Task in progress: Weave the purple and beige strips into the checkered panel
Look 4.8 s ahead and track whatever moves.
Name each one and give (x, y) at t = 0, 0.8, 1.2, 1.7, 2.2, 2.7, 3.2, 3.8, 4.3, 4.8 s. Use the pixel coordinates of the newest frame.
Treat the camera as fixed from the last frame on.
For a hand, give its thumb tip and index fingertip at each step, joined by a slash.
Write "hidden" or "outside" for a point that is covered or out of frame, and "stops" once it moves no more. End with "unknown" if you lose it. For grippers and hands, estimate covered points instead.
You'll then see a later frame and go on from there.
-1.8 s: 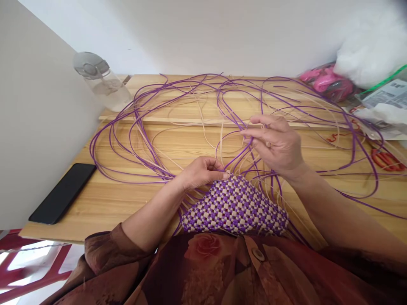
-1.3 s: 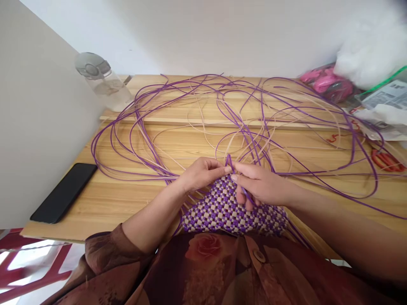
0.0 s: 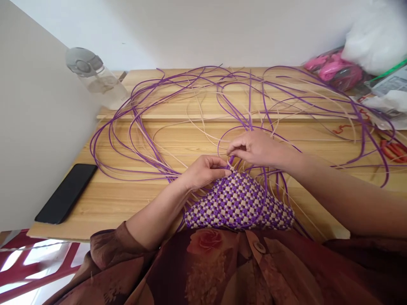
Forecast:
purple and beige checkered woven panel: (237, 202) (232, 203) (231, 205) (226, 208) (227, 207) (232, 201) (233, 201) (233, 204) stops
left hand: (234, 174)/(232, 173) (234, 166)/(228, 166) (236, 168)/(228, 172) (232, 167)/(228, 171) (231, 171)/(229, 170) (230, 162)/(226, 167) (232, 168)/(226, 168) (233, 166)/(229, 168) (233, 167)/(230, 168) (229, 170)/(229, 172)
right hand: (231, 152)/(225, 158) (235, 170)/(240, 179) (242, 183)/(244, 190) (220, 202)/(215, 201) (217, 187)/(213, 188) (234, 164)/(232, 166) (274, 165)/(263, 160) (238, 157)/(238, 158) (233, 161)/(227, 153) (231, 148)/(238, 154)

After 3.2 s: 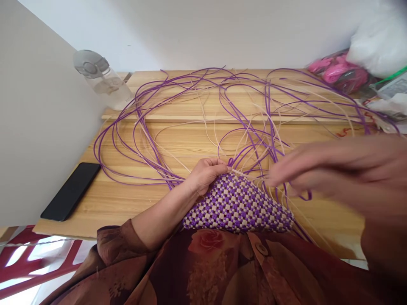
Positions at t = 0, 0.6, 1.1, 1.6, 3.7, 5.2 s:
right hand: (276, 168)/(265, 163) (240, 159)/(240, 161) (235, 163)/(229, 155) (233, 150)/(240, 156) (236, 156)/(242, 161) (230, 172)/(231, 173)

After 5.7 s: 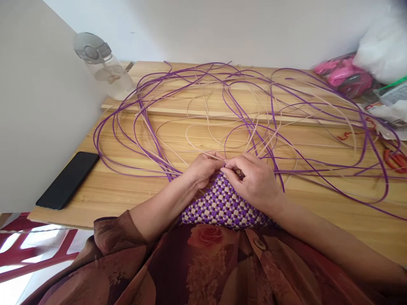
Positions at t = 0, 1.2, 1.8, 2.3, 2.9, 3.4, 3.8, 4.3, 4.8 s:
left hand: (233, 165)/(223, 163) (238, 165)/(226, 163) (239, 164)/(227, 171) (239, 162)/(231, 170) (238, 164)/(230, 171) (233, 163)/(225, 170) (230, 169)/(228, 169) stops
right hand: (228, 173)/(230, 175) (230, 188)/(229, 192) (230, 192)/(230, 194) (230, 184)/(233, 191) (227, 187)/(231, 194) (234, 187)/(236, 192) (234, 186)/(236, 192) (229, 188)/(232, 194) (236, 159)/(238, 166)

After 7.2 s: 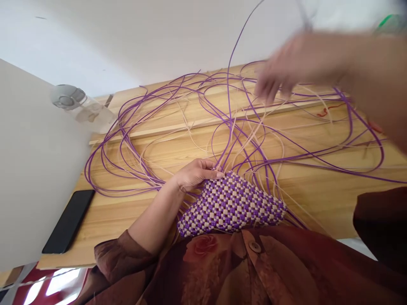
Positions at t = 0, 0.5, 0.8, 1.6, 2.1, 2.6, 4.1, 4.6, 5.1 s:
left hand: (225, 175)/(224, 176) (231, 180)/(228, 176) (230, 180)/(227, 179) (230, 176)/(227, 173) (229, 176)/(229, 171) (229, 176)/(229, 172) (231, 179)/(231, 172) (232, 175)/(233, 170) (235, 176)/(231, 173)
right hand: (252, 118)/(257, 121) (230, 169)/(225, 170) (223, 164)/(223, 172) (363, 100)/(366, 112) (231, 166)/(217, 160) (230, 161)/(232, 164) (238, 173)/(234, 175) (224, 185)/(221, 177) (224, 184)/(226, 180)

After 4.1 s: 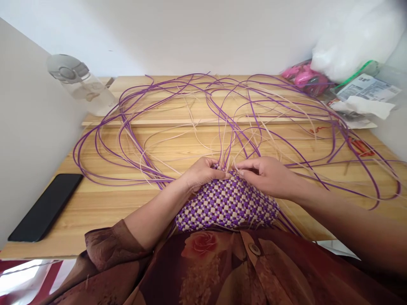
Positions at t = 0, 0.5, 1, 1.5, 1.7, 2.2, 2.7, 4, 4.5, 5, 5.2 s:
right hand: (241, 173)/(235, 175) (227, 182)/(223, 175) (227, 182)/(228, 179) (233, 165)/(231, 164) (233, 159)/(225, 160) (243, 164)/(240, 168) (236, 158)/(236, 162) (236, 181)/(244, 188) (240, 185)/(242, 182) (245, 184)/(240, 182) (237, 173)/(239, 179)

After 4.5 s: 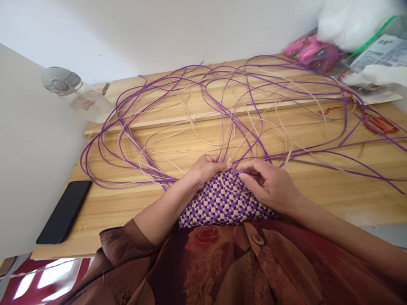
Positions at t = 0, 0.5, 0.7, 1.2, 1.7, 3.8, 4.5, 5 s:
left hand: (236, 167)/(234, 167) (234, 168)/(229, 168) (233, 165)/(231, 167) (231, 159)/(228, 167) (233, 170)/(230, 165) (234, 169)/(231, 166) (232, 163)/(231, 161) (229, 164)/(227, 166)
right hand: (241, 180)/(243, 176) (245, 178)/(240, 177) (236, 167)/(240, 174) (233, 163)/(244, 167) (247, 173)/(246, 174) (228, 149)/(229, 147) (213, 158)/(215, 164) (232, 177)/(226, 174)

